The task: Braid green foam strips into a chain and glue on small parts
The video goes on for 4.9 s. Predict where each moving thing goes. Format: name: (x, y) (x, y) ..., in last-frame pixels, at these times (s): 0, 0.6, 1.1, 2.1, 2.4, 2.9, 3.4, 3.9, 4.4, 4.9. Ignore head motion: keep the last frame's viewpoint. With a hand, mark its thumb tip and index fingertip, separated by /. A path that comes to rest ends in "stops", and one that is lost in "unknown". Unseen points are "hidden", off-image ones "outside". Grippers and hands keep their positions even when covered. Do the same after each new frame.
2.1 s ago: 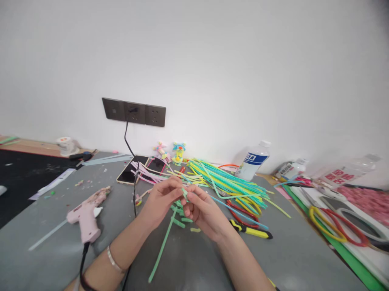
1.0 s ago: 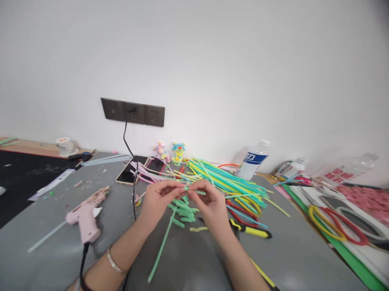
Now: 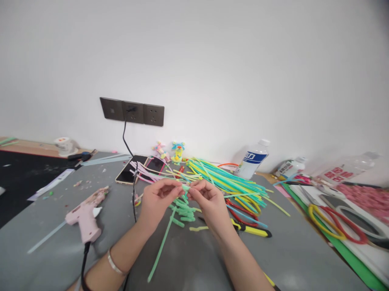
green pipe cleaner: (186, 188) (187, 187) (184, 190) (184, 210) (185, 214) (189, 216) (188, 195) (184, 189) stops
left hand: (182, 187)/(181, 185) (182, 188)/(184, 185) (187, 192)/(185, 187) (189, 215)/(188, 206) (188, 220)/(192, 204) (190, 216)/(189, 205) (187, 192)/(186, 191) (184, 193)/(179, 203) stops
right hand: (190, 188)/(194, 193) (192, 185)/(198, 188) (189, 190)/(193, 185) (186, 222)/(195, 212) (186, 228)/(185, 206) (184, 222)/(186, 217) (187, 197)/(190, 205) (184, 198)/(185, 207) (182, 196)/(184, 203) (183, 196)/(183, 201)

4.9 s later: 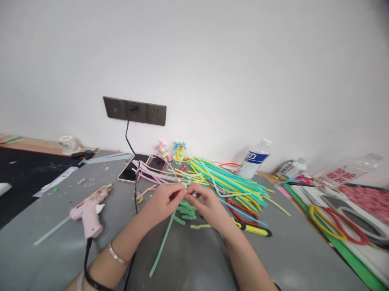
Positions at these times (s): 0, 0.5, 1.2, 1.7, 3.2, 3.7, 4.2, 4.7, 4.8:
green pipe cleaner: (164, 240) (164, 240) (164, 238) (169, 233) (210, 188) (209, 190) (206, 181) (209, 184) (209, 184)
left hand: (186, 191)/(178, 201) (181, 186)/(177, 197) (185, 205)/(173, 209) (189, 200)/(177, 209) (186, 192)/(184, 188) (188, 192)/(185, 189) (185, 189)/(184, 189) stops
right hand: (185, 194)/(184, 199) (191, 199)/(190, 202) (191, 201)/(190, 202) (195, 186)/(193, 191) (195, 184)/(198, 188) (191, 188)/(195, 191) (195, 184)/(194, 187) stops

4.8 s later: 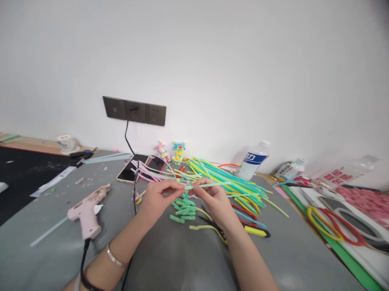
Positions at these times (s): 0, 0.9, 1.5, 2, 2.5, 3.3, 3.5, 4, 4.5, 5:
green pipe cleaner: (208, 185) (209, 191) (206, 194) (205, 193) (203, 204) (206, 193) (205, 192) (198, 203) (196, 208) (193, 200)
left hand: (184, 190)/(184, 191) (182, 193)/(187, 195) (186, 190)/(183, 201) (191, 195)/(182, 200) (186, 186)/(181, 193) (184, 183)/(182, 193) (190, 193)/(187, 201) (192, 212)/(192, 216) (193, 224)/(194, 232) (196, 210)/(193, 215)
right hand: (193, 185)/(194, 189) (192, 188)/(191, 191) (191, 192)/(189, 193) (190, 193)/(189, 196) (189, 196)/(189, 199) (195, 191)/(193, 193) (191, 194)/(190, 194) (193, 208)/(193, 210) (194, 216)/(192, 214) (193, 196)/(191, 204)

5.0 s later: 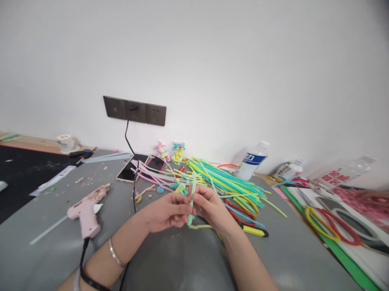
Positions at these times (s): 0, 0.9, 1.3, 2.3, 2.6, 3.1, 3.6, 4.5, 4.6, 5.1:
green pipe cleaner: (192, 200) (192, 198) (188, 196) (183, 194) (185, 195) (191, 193) (189, 200) (189, 206) (189, 206) (186, 201)
left hand: (195, 209)/(192, 215) (195, 203)/(185, 208) (192, 198)/(179, 204) (185, 183)/(179, 194) (184, 182)/(178, 192) (193, 196)/(187, 199) (192, 201)/(190, 208) (195, 204)/(192, 209) (195, 206)/(193, 209) (191, 195)/(190, 200)
right hand: (192, 196)/(191, 203) (191, 191)/(191, 196) (188, 193)/(190, 196) (185, 196)/(183, 200) (184, 197)/(182, 199) (196, 185)/(196, 193) (190, 191)/(193, 197) (188, 190)/(188, 197) (189, 190)/(189, 195) (191, 190)/(193, 194)

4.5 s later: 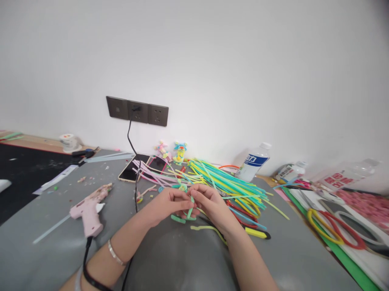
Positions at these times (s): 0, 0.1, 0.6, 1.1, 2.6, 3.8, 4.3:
green pipe cleaner: (191, 207) (191, 206) (188, 201) (188, 199) (185, 187) (185, 192) (184, 191)
left hand: (197, 205)/(193, 210) (197, 207)/(195, 210) (193, 196)/(192, 201) (191, 191)/(189, 195) (186, 189)/(186, 185) (182, 192)/(184, 195) (182, 191)/(184, 193)
right hand: (190, 191)/(190, 197) (191, 191)/(191, 195) (193, 191)/(195, 195) (191, 193)/(190, 197) (191, 189)/(186, 189) (188, 195)/(188, 198) (188, 194)/(186, 195)

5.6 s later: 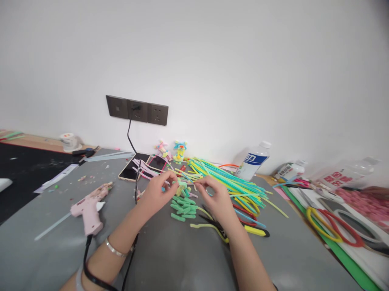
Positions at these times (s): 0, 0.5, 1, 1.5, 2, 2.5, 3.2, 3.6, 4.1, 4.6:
green and yellow pipe cleaner figure: (181, 190) (181, 190) (182, 189) (181, 191) (184, 179) (188, 178) (184, 183) stops
left hand: (176, 183)/(176, 185) (176, 178)/(172, 187) (177, 194)/(169, 203) (176, 197)/(176, 193) (177, 184)/(173, 182) (183, 185)/(176, 173) (188, 187)/(188, 182) (187, 183)/(188, 181) (186, 191)/(185, 184) (187, 191)/(186, 185)
right hand: (196, 184)/(194, 186) (177, 216)/(174, 206) (193, 190)/(191, 191) (189, 201)/(186, 195) (190, 188)/(193, 181) (191, 186)/(188, 178) (187, 187)/(189, 189) stops

